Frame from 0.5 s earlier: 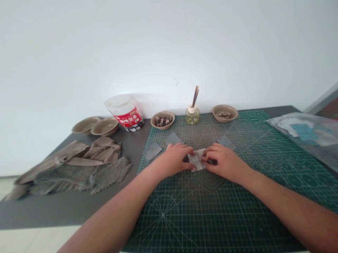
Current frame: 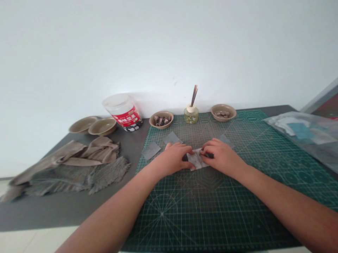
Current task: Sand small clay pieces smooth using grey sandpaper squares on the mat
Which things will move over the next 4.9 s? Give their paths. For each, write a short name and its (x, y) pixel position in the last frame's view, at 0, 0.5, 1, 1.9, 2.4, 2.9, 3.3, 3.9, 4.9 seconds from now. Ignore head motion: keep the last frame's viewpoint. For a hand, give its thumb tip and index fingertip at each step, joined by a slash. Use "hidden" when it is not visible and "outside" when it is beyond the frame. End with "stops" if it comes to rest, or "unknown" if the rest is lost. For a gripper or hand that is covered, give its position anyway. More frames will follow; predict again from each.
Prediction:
small brown clay piece: (201, 153) (199, 158) (201, 153) (203, 159) (202, 150) (201, 158) (195, 154) (197, 156) (194, 154)
right hand: (200, 160)/(203, 163) (200, 162)/(201, 164) (204, 159)/(205, 161) (204, 161)/(205, 163) (203, 155)/(203, 156) (201, 163)/(203, 164) (195, 161)/(196, 162) stops

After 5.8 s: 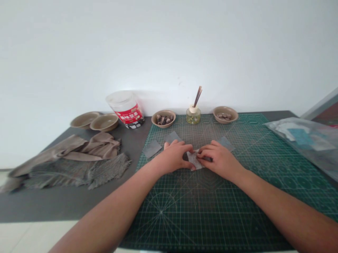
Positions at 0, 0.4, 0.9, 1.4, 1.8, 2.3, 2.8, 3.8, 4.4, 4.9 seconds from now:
small brown clay piece: (198, 155) (195, 153) (194, 161) (199, 159) (197, 156) (203, 147) (205, 147) (204, 150) (191, 138) (186, 137)
left hand: (196, 170)/(193, 156) (196, 170)/(192, 156) (195, 169)/(192, 155) (195, 170)/(193, 155) (195, 170)/(193, 155) (195, 170)/(192, 155) (194, 170)/(193, 155) (196, 162)/(195, 152) (190, 141)/(189, 137) (189, 140)/(185, 136)
right hand: (198, 162)/(200, 164) (197, 162)/(198, 163) (196, 166)/(197, 168) (198, 164)/(199, 165) (200, 163)/(200, 164) (207, 146)/(201, 142) (206, 145)/(202, 143) (207, 150)/(201, 146) (198, 152)/(194, 140) (198, 160)/(197, 151)

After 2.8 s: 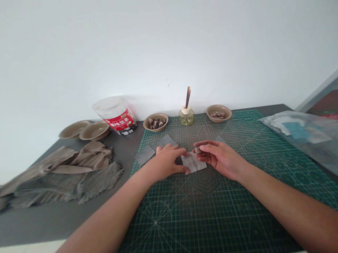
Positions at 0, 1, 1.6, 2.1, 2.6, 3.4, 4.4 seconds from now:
worn light grey sandpaper square: (193, 162) (193, 163) (193, 164) (196, 166) (198, 146) (203, 150) (200, 147)
small brown clay piece: (198, 150) (198, 153) (183, 141) (178, 141) (180, 141) (185, 148) (187, 149)
left hand: (190, 174)/(188, 158) (191, 167)/(189, 155) (182, 145)/(181, 141) (181, 144)/(177, 140) (182, 144)/(178, 141) (186, 152)/(185, 148) (189, 154)/(188, 148)
right hand: (199, 148)/(196, 145) (200, 153)/(194, 149) (192, 156)/(187, 143) (193, 164)/(192, 154) (196, 152)/(195, 150) (194, 149)/(197, 146) (191, 159)/(196, 153)

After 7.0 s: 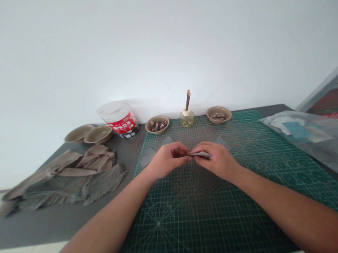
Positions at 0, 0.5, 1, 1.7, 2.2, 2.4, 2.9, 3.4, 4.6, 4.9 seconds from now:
worn light grey sandpaper square: (201, 154) (201, 155) (199, 156) (200, 157) (200, 157) (200, 156) (200, 156) (199, 157) (205, 147) (203, 149)
small brown clay piece: (190, 155) (188, 155) (188, 155) (188, 156) (189, 160) (188, 159) (188, 160) (189, 156) (188, 149) (188, 147)
left hand: (193, 159)/(190, 155) (192, 160)/(191, 155) (192, 159)/(189, 155) (192, 160)/(190, 156) (189, 164)/(193, 158) (190, 164)/(192, 158) (190, 165)/(193, 158) (192, 160)/(190, 158) (191, 155)/(186, 147) (191, 152)/(187, 149)
right hand: (195, 158)/(190, 156) (195, 159)/(188, 156) (196, 158)/(187, 155) (196, 159)/(187, 157) (195, 163)/(190, 162) (196, 162)/(189, 160) (195, 163)/(190, 161) (196, 158)/(188, 156) (200, 148)/(194, 144) (199, 149)/(191, 144)

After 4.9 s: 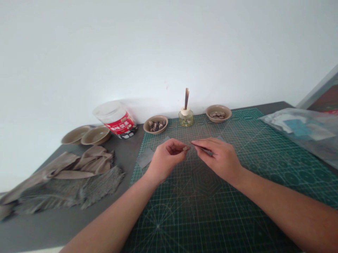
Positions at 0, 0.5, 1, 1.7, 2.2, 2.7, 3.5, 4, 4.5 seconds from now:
small brown clay piece: (187, 148) (187, 149) (188, 148) (187, 148) (186, 147) (187, 150) (186, 152) (184, 144) (182, 142)
left hand: (190, 153)/(186, 149) (189, 152)/(186, 150) (189, 151)/(185, 152) (190, 151)/(184, 153) (189, 151)/(184, 151) (188, 152)/(185, 153) (188, 153)/(181, 157) (187, 149)/(180, 148) (186, 147)/(176, 148)
right hand: (199, 149)/(190, 144) (195, 154)/(185, 147) (196, 153)/(185, 146) (194, 154)/(185, 146) (199, 150)/(189, 139) (195, 155)/(186, 145) (194, 156)/(183, 146) (199, 149)/(190, 140) (200, 148)/(191, 140)

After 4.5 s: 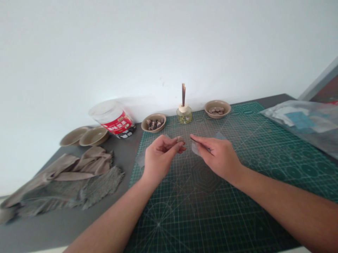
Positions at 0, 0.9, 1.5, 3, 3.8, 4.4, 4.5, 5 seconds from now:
small brown clay piece: (180, 140) (183, 150) (184, 148) (184, 142) (185, 149) (186, 149) (185, 148) (183, 145)
left hand: (184, 144)/(174, 146) (184, 150)/(184, 148) (185, 152)/(184, 151) (185, 147)/(182, 146) (187, 150)/(184, 152) (188, 150)/(184, 152) (187, 149)/(184, 152) (187, 148)/(179, 149)
right hand: (199, 145)/(189, 137) (193, 155)/(182, 144) (194, 154)/(184, 144) (198, 148)/(186, 138) (192, 152)/(180, 143) (192, 152)/(181, 143) (192, 153)/(181, 144) (198, 145)/(188, 133)

